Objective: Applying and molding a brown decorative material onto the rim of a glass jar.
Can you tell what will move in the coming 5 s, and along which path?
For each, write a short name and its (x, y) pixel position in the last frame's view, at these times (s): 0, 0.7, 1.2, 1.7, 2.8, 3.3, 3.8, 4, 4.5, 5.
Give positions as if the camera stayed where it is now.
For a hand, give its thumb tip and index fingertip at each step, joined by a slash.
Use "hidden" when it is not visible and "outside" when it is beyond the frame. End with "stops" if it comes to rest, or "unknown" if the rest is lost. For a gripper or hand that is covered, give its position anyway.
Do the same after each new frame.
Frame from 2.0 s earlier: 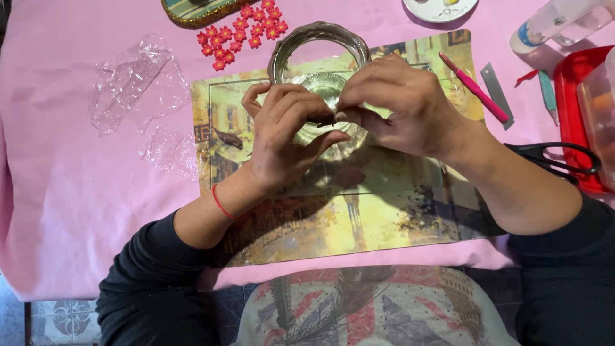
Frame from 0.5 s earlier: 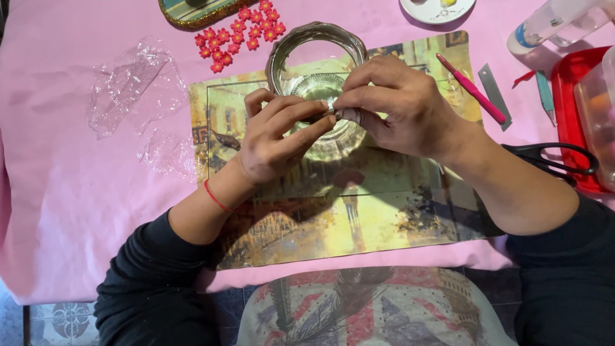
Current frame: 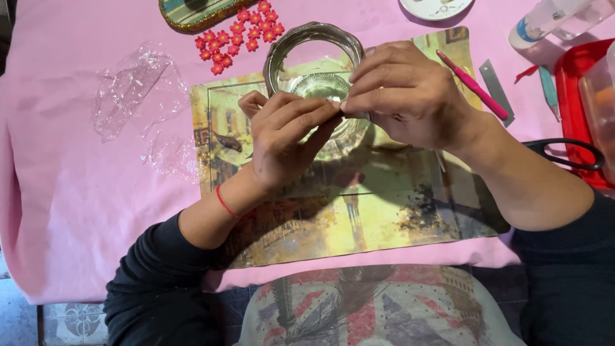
left hand: (340, 118)/(339, 108) (336, 114)/(339, 104) (341, 107)/(336, 108) (358, 112)/(345, 99) (342, 106)/(342, 101) (344, 108)/(353, 84) (339, 123)/(337, 103) (333, 112)/(333, 113) (331, 117)/(325, 116) (328, 114)/(326, 112)
right hand: (346, 109)/(349, 110) (357, 106)/(351, 108) (356, 116)/(357, 107) (359, 114)/(361, 104) (374, 67)/(366, 74) (358, 106)/(368, 98) (355, 100)/(380, 91) (333, 115)/(324, 101) (338, 106)/(344, 108) (331, 107)/(342, 109)

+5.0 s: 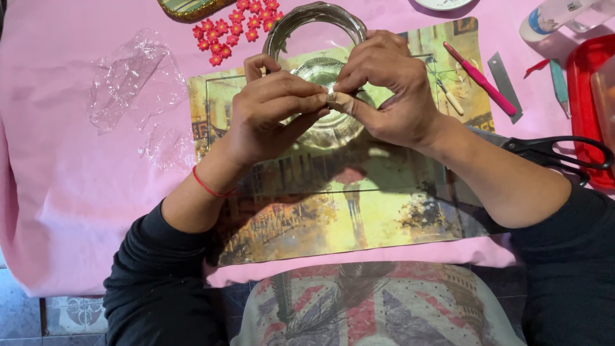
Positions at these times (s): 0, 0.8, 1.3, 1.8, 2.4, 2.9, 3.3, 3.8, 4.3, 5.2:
thin brown clay strand: hidden (381, 144) (351, 139) (341, 106) (339, 99) (355, 94) (358, 91) (361, 81) (362, 88) hidden
left hand: (330, 109)/(327, 107) (285, 84)/(269, 92) (312, 122)/(295, 125) (326, 111)/(332, 104) (334, 101)/(336, 92) (340, 98)/(338, 93) (343, 101)/(333, 92) (351, 110)/(333, 94) (352, 99)/(337, 93) (316, 115)/(330, 102)
right hand: (332, 101)/(344, 103) (398, 148)/(392, 129) (366, 133)/(362, 134) (348, 113)/(349, 109) (348, 103)/(358, 103) (359, 104)/(369, 91) (360, 96)/(371, 90) (385, 92)/(373, 80) (357, 94)/(371, 87) (338, 105)/(338, 95)

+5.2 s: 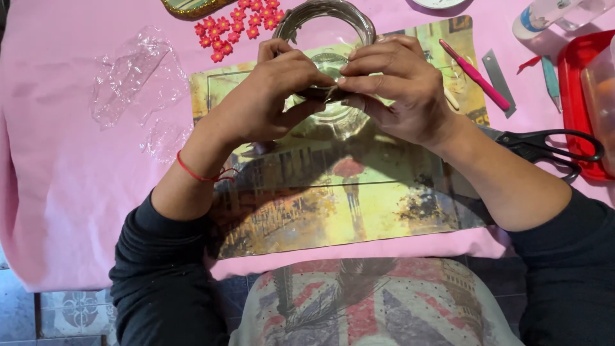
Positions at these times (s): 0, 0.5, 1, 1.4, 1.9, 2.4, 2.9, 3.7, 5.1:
left hand: (318, 105)/(332, 92) (321, 110)/(329, 87) (321, 103)/(330, 86) (260, 37)/outside (228, 39)/outside (257, 54)/(284, 8) (267, 54)/(290, 0) (287, 67)/(282, 64) (361, 100)/(340, 28)
right hand: (339, 96)/(340, 86) (334, 104)/(341, 77) (335, 93)/(343, 81) (398, 54)/outside (408, 52)/(378, 3) (387, 75)/(375, 13) (371, 90)/(376, 20) (404, 62)/(383, 5) (349, 105)/(341, 45)

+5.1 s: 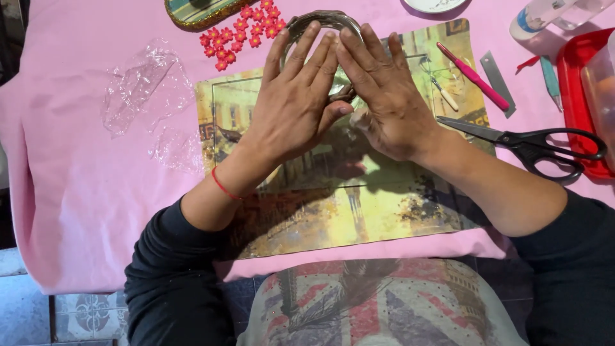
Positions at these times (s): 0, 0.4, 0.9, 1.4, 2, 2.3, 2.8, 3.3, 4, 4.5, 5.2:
thin brown clay strand: hidden hidden (379, 52) (335, 146) (326, 190) (327, 199) (369, 130) (359, 106) (316, 153) hidden hidden
brown clay lump: hidden hidden (273, 152) (269, 144) (311, 185) (306, 191) (259, 161) (259, 155) (260, 146) stops
left hand: (356, 105)/(334, 37) (349, 101)/(349, 86) (285, 132)/(267, 128) (269, 157)/(264, 140) (327, 202)/(334, 201) (329, 210)/(332, 214) (279, 167)/(285, 169) (312, 153)/(318, 128) (244, 134)/(318, 80) (293, 239)/(333, 88) (260, 235)/(310, 105)
right hand: (346, 110)/(336, 54) (363, 75)/(359, 52) (396, 56)/(386, 40) (341, 142)/(334, 138) (338, 198)/(329, 184) (333, 202)/(333, 196) (390, 125)/(376, 127) (376, 101)/(373, 91) (331, 155)/(318, 98) (329, 202)/(307, 87) (352, 298)/(297, 184)

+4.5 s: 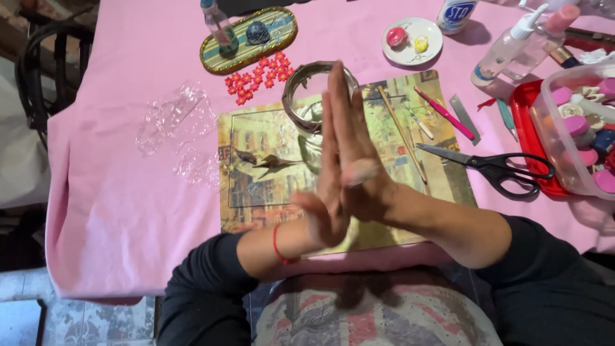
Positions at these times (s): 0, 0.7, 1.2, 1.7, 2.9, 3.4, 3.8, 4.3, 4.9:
left hand: (300, 196)/(328, 98) (274, 204)/(313, 115) (298, 256)/(336, 143) (207, 198)/(257, 95) (345, 197)/(338, 158) (352, 202)/(330, 163) (349, 204)/(329, 165) (350, 199)/(332, 155) (345, 210)/(329, 161)
right hand: (325, 178)/(312, 104) (340, 246)/(303, 169) (344, 279)/(306, 185) (305, 269)/(293, 186) (334, 197)/(341, 173) (333, 223)/(339, 171) (331, 216)/(339, 166) (322, 203)/(335, 158) (324, 210)/(339, 161)

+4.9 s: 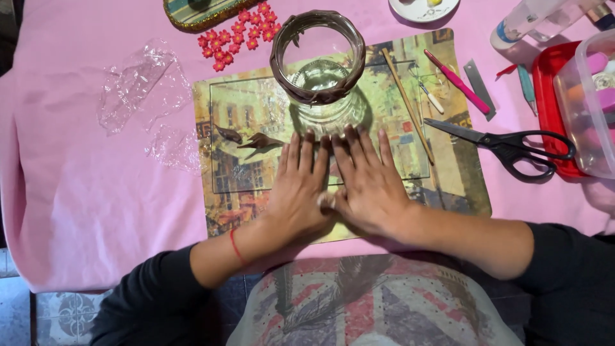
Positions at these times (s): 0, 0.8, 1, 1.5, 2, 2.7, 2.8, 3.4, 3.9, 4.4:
thin brown clay strand: hidden (332, 140) (333, 151) (333, 155) (332, 159) (348, 122) (347, 128) (375, 109) (371, 79) (351, 90)
brown clay lump: (260, 141) (260, 141) (260, 141) (260, 141) (260, 141) (312, 154) (305, 159) (308, 167) (311, 173) (311, 173)
left hand: (341, 196)/(324, 141) (333, 187)/(316, 136) (343, 212)/(316, 154) (342, 198)/(325, 139) (317, 178)/(329, 144) (328, 148)/(331, 129) (325, 151)/(327, 138) (343, 119)/(339, 111) (340, 58)/(345, 62) (343, 79)/(346, 70)
right hand: (319, 197)/(335, 141) (325, 189)/(343, 132) (338, 212)/(351, 153) (325, 195)/(338, 140) (336, 174)/(336, 155) (373, 107)/(369, 104) (372, 111)/(369, 108) (396, 98)/(388, 94) (390, 62)/(376, 61) (375, 93)/(362, 81)

